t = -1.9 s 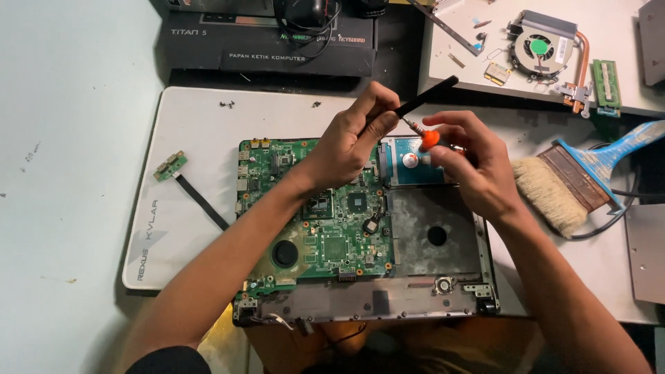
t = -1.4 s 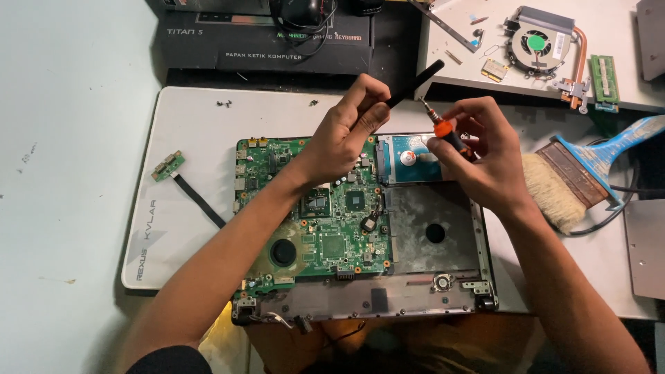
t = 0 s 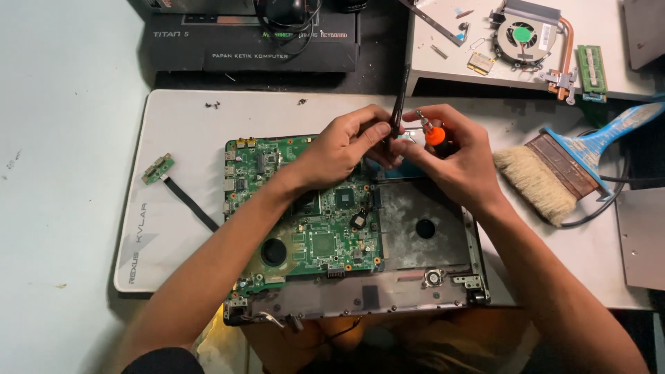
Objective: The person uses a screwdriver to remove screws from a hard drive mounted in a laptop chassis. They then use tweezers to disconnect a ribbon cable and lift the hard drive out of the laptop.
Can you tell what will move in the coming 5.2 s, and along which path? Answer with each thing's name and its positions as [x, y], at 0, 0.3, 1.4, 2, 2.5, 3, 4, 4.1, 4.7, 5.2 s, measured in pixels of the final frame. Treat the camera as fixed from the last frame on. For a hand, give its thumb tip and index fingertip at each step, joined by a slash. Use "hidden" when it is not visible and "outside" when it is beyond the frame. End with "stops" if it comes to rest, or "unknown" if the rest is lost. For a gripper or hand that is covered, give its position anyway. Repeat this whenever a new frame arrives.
orange and black screwdriver: [435, 136] [433, 141] [447, 183] [520, 22] [515, 14] [499, 121] [493, 128] [491, 128] [452, 116] hidden
black curved tweezers: [398, 112] [402, 116] [354, 87] [358, 81] [365, 87] [356, 110] [358, 117] [358, 117] [358, 118] [342, 121]
left hand: [389, 126]/[402, 132] [392, 132]/[400, 139] [350, 89]/[367, 94] [348, 92]/[364, 97] [355, 98]/[369, 103] [350, 109]/[354, 107] [351, 120]/[355, 114] [352, 121]/[355, 115] [351, 120]/[354, 116] [398, 149]/[391, 121]
right hand: [396, 147]/[404, 118] [400, 142]/[408, 122] [439, 203]/[440, 191] [496, 29]/[494, 41] [486, 17]/[484, 16] [501, 134]/[487, 114] [490, 137]/[487, 124] [489, 137]/[483, 126] [465, 127]/[468, 122] [452, 101]/[475, 99]

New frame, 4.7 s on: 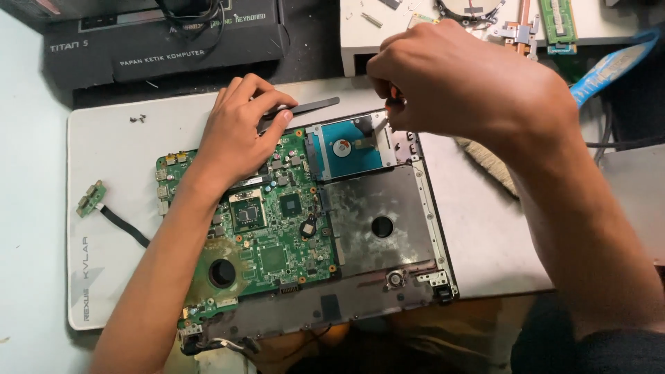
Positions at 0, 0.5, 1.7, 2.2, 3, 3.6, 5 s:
orange and black screwdriver: [394, 97] hidden [401, 75] [399, 71] [398, 71] [397, 104] [411, 60]
black curved tweezers: [296, 109] [305, 152] stops
left hand: [288, 114]/[293, 107] [335, 145]/[329, 110] [377, 175]/[363, 116] stops
right hand: [410, 107]/[412, 102] [383, 82]/[415, 74] [385, 88]/[403, 53] [399, 56]/[426, 50] [393, 70]/[439, 66] [366, 69]/[443, 85] [396, 92]/[403, 62]

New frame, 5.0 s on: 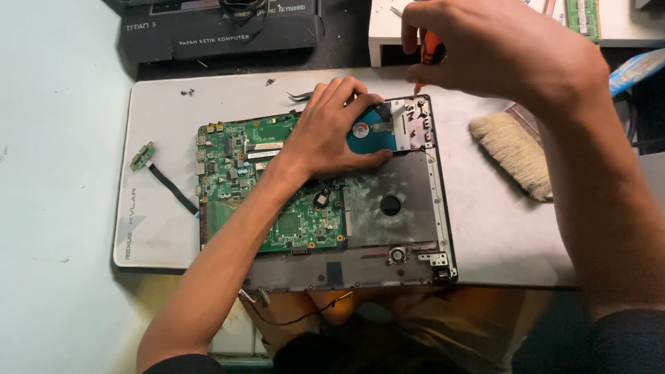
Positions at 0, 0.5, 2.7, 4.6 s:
orange and black screwdriver: [429, 50] [439, 46] [383, 37] [443, 23]
left hand: [391, 156]/[378, 104] [392, 152]/[382, 100] [342, 80]/[343, 78] [397, 151]/[387, 100]
right hand: [413, 79]/[422, 51] [416, 54]/[437, 52] [373, 32]/[398, 25] [487, 46]/[501, 42]

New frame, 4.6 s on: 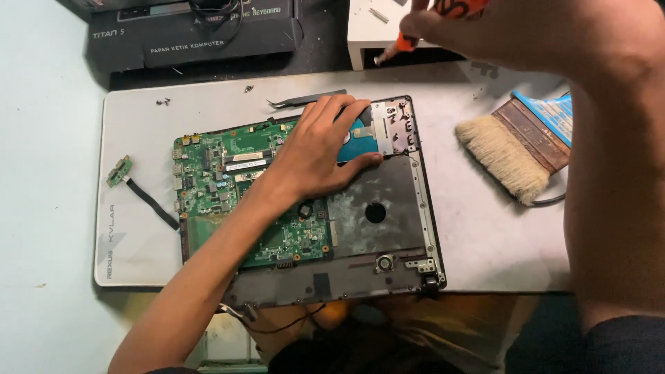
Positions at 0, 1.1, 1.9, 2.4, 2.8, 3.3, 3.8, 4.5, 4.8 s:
orange and black screwdriver: [421, 28] [401, 76] [387, 79] [382, 67] [377, 72] [378, 70] [378, 68] [384, 64] [386, 58]
left hand: [381, 158]/[369, 106] [380, 160]/[366, 108] [385, 134]/[373, 74] [387, 102]/[390, 90] [383, 107]/[381, 92] [391, 102]/[387, 79] [386, 104]/[387, 76] [387, 99]/[400, 89] [390, 95]/[395, 80]
right hand: [467, 51]/[482, 46] [391, 82]/[412, 79] [388, 86]/[395, 58] [373, 75]/[410, 67] [351, 61]/[408, 74] [354, 61]/[418, 83] [353, 60]/[412, 64] [374, 62]/[429, 82] [371, 56]/[418, 56]

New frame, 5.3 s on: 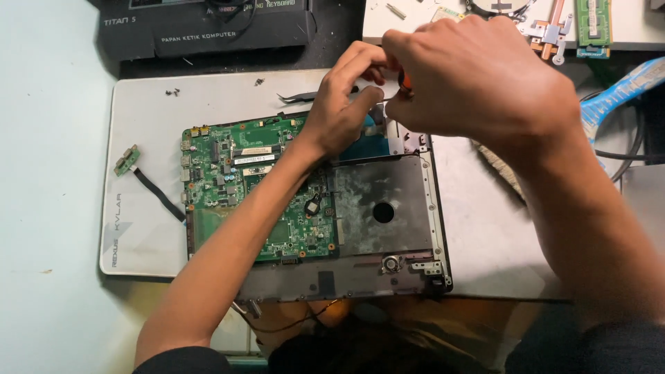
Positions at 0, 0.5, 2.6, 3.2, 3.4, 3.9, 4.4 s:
orange and black screwdriver: [405, 81] [403, 66] hidden hidden outside [414, 70] [394, 115]
left hand: [381, 83]/[398, 71] [367, 73]/[394, 69] [396, 78]/[391, 76] [332, 55]/[326, 50] [246, 95]/[244, 92] [237, 98]/[237, 91] [254, 101]/[254, 87]
right hand: [383, 94]/[413, 65] [388, 66]/[414, 52] unknown

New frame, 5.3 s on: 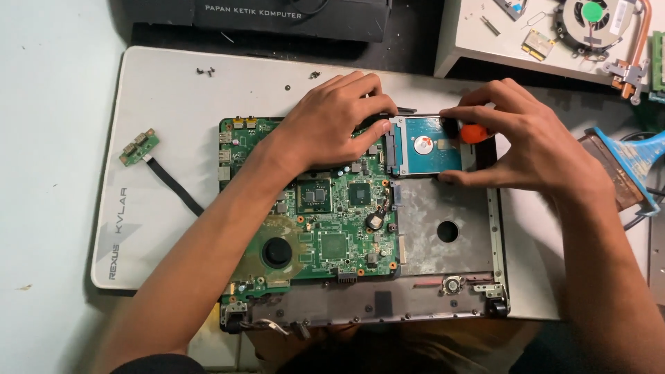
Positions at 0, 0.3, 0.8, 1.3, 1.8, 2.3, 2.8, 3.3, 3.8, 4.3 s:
orange and black screwdriver: [474, 133] [489, 130] [564, 102] [511, 163] [566, 122] [566, 123] [559, 126] [570, 110] [572, 105] [577, 110]
blue and silver hard drive in caddy: [434, 145] [447, 145] [521, 99] [452, 156] [434, 100] [436, 106] [428, 98] [432, 95] [432, 116] [425, 109]
left hand: [388, 127]/[390, 114] [387, 126]/[390, 114] [405, 127]/[408, 101] [420, 151]/[428, 122] [404, 110]/[394, 85] [409, 106]/[408, 84] [408, 104]/[408, 56] [401, 112]/[395, 96] [412, 130]/[415, 53] [407, 113]/[415, 54]
right hand: [450, 184]/[445, 117] [466, 187]/[463, 120] [557, 125]/[513, 108] [508, 109]/[442, 155] [516, 130]/[494, 118] [527, 124]/[488, 122] [514, 130]/[483, 115] [513, 107]/[499, 80] [508, 98]/[504, 73] [518, 106]/[505, 80]

